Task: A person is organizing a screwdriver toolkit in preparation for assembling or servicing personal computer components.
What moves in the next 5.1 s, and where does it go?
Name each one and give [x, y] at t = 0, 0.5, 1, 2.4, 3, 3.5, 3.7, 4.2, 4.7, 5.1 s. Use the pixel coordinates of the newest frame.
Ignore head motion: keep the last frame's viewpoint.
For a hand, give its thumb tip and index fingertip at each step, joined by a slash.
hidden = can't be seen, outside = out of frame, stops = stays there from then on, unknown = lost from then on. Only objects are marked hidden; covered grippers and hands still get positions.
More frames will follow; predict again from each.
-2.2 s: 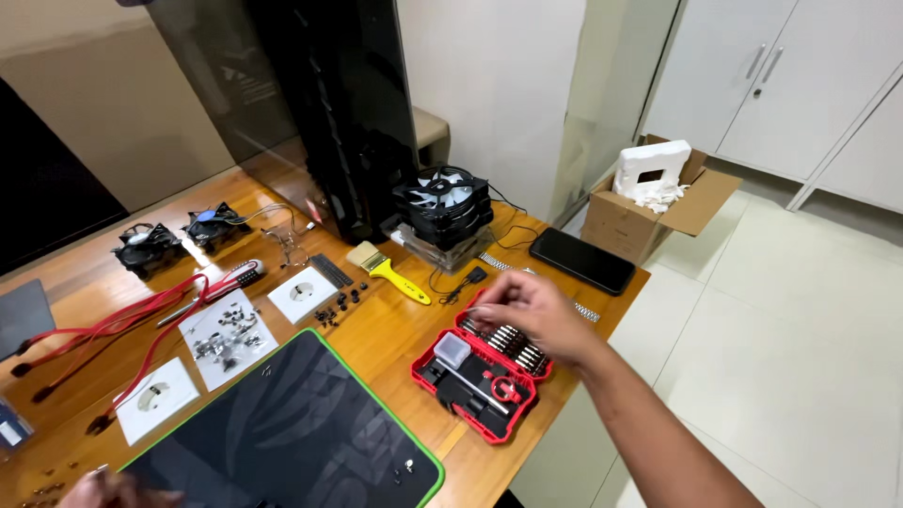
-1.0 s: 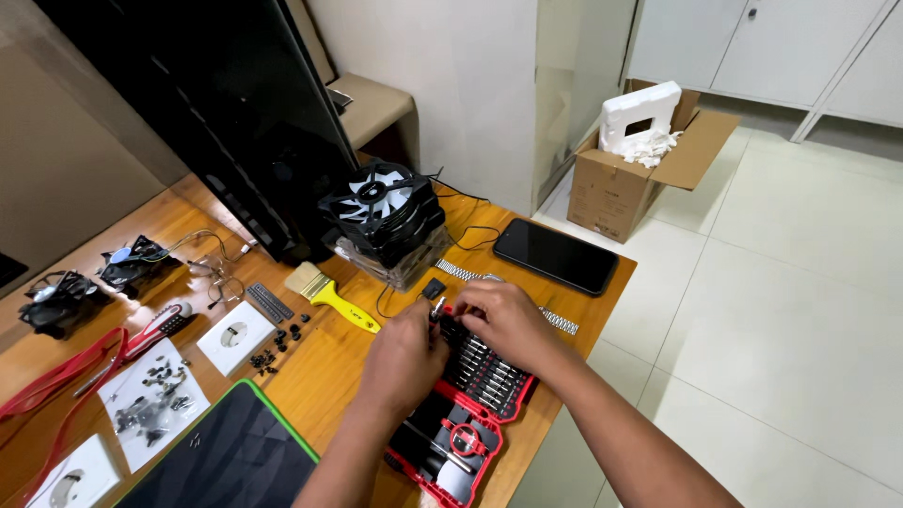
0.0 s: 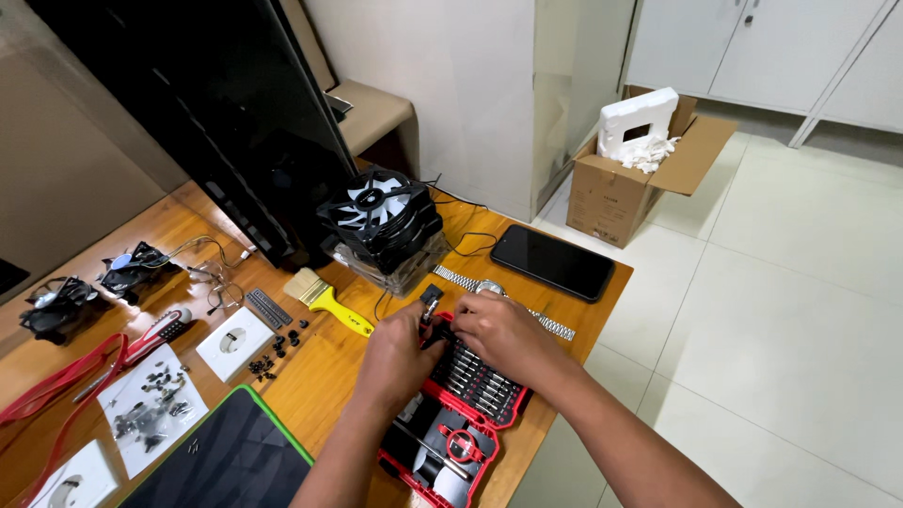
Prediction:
left hand: [440, 349]/[429, 336] [439, 346]/[427, 339] [434, 322]/[428, 325] [432, 322]/[425, 322] [434, 327]/[423, 324] stops

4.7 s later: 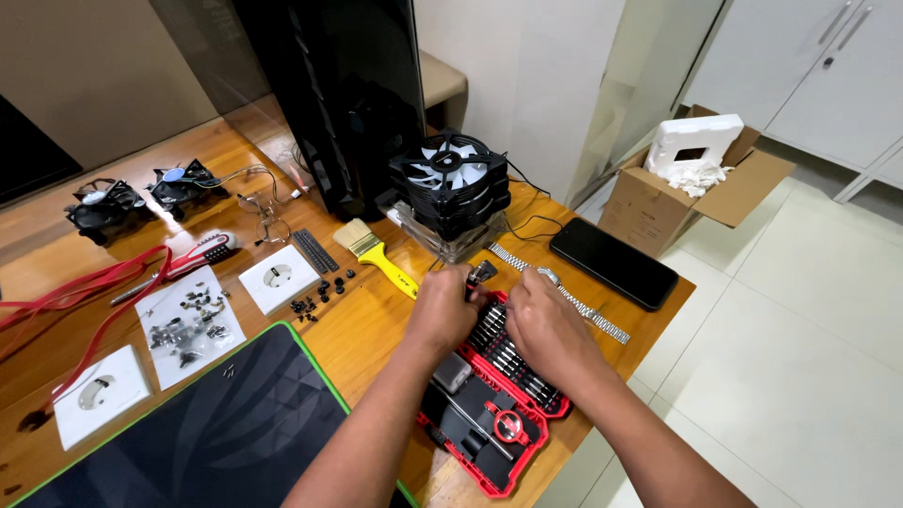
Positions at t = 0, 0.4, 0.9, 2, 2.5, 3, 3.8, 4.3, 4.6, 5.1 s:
left hand: [483, 304]/[472, 303] [480, 302]/[475, 303] [480, 304]/[474, 304] [474, 299]/[480, 299] [477, 302]/[482, 300] [503, 303]/[498, 297] [499, 298]/[493, 302] [487, 297]/[479, 298] [486, 303]/[479, 310] [488, 303]/[481, 306]
right hand: [511, 315]/[516, 317] [514, 315]/[519, 319] [513, 321]/[514, 326] [513, 317]/[501, 313] [514, 320]/[512, 311] [512, 312]/[507, 281] [520, 303]/[521, 300] [514, 314]/[521, 316] [512, 315]/[523, 322] [510, 318]/[515, 321]

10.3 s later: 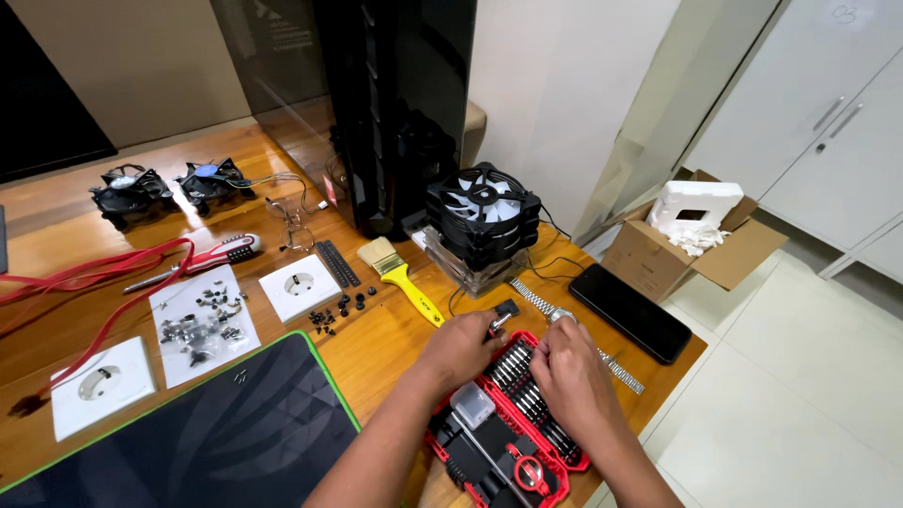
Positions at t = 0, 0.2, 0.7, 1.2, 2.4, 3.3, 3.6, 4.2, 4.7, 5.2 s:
right hand: [539, 351]/[541, 358] [538, 352]/[542, 360] [538, 351]/[543, 357] [539, 352]/[542, 357] [540, 347]/[540, 349] [533, 352]/[532, 338] [532, 351]/[538, 353] [544, 349]/[533, 336] [532, 354]/[520, 345] [535, 352]/[530, 347]

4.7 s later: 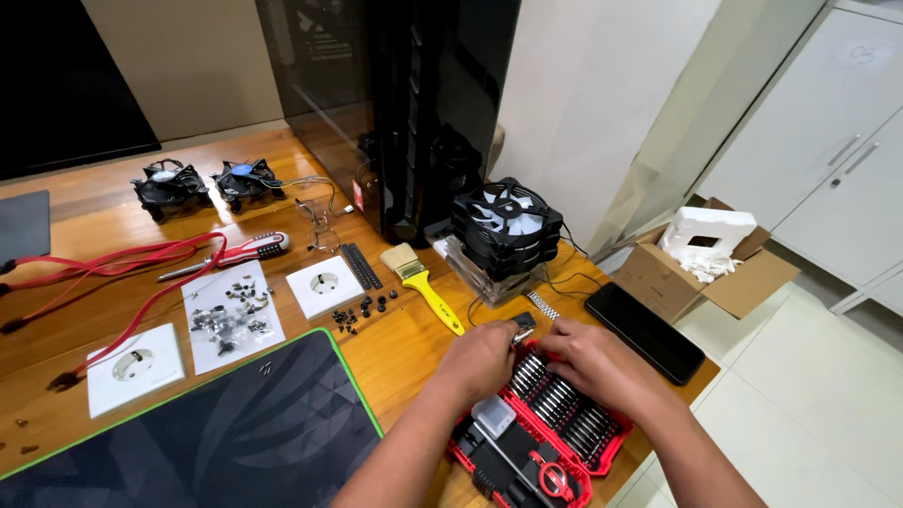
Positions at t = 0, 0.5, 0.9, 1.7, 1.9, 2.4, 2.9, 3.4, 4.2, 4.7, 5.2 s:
screwdriver handle with metal tip: [518, 339] [518, 338] [515, 337] [534, 341] [539, 342] [515, 327] [519, 345] stops
left hand: [513, 349]/[515, 350] [514, 350]/[515, 350] [515, 348]/[514, 352] [544, 351]/[546, 351] [540, 353]/[545, 353] [521, 334]/[517, 343] [525, 355]/[526, 360] stops
right hand: [549, 366]/[538, 356] [552, 365]/[547, 360] [549, 367]/[555, 367] [554, 357]/[552, 349] [555, 364]/[555, 355] [555, 367]/[562, 369] [553, 362]/[557, 370] [552, 367]/[554, 374] [556, 365]/[553, 373] stops

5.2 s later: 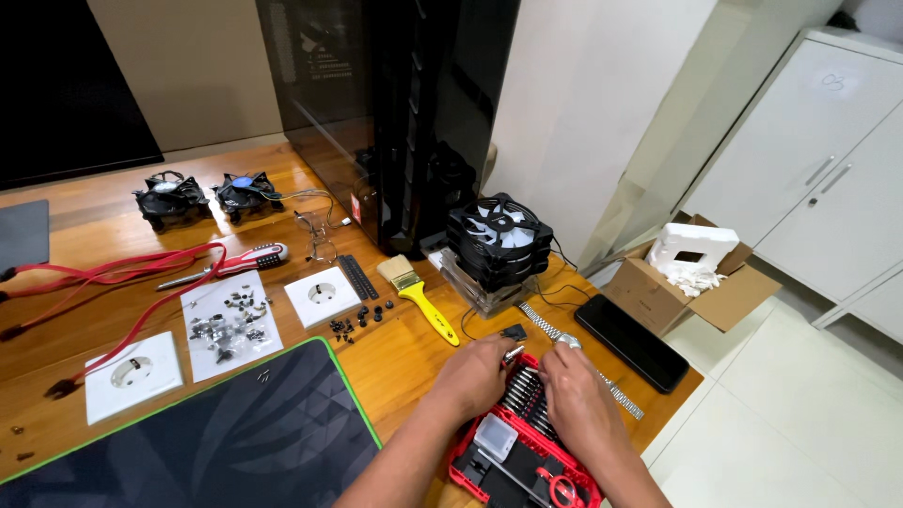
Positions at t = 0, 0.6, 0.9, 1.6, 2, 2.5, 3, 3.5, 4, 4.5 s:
left hand: [510, 364]/[514, 366] [507, 364]/[513, 367] [520, 359]/[521, 352] [522, 359]/[518, 355] [520, 359]/[518, 362] [523, 359]/[511, 361] [520, 365]/[505, 361] [523, 367]/[508, 359] [517, 356]/[506, 361] [518, 352]/[496, 362]

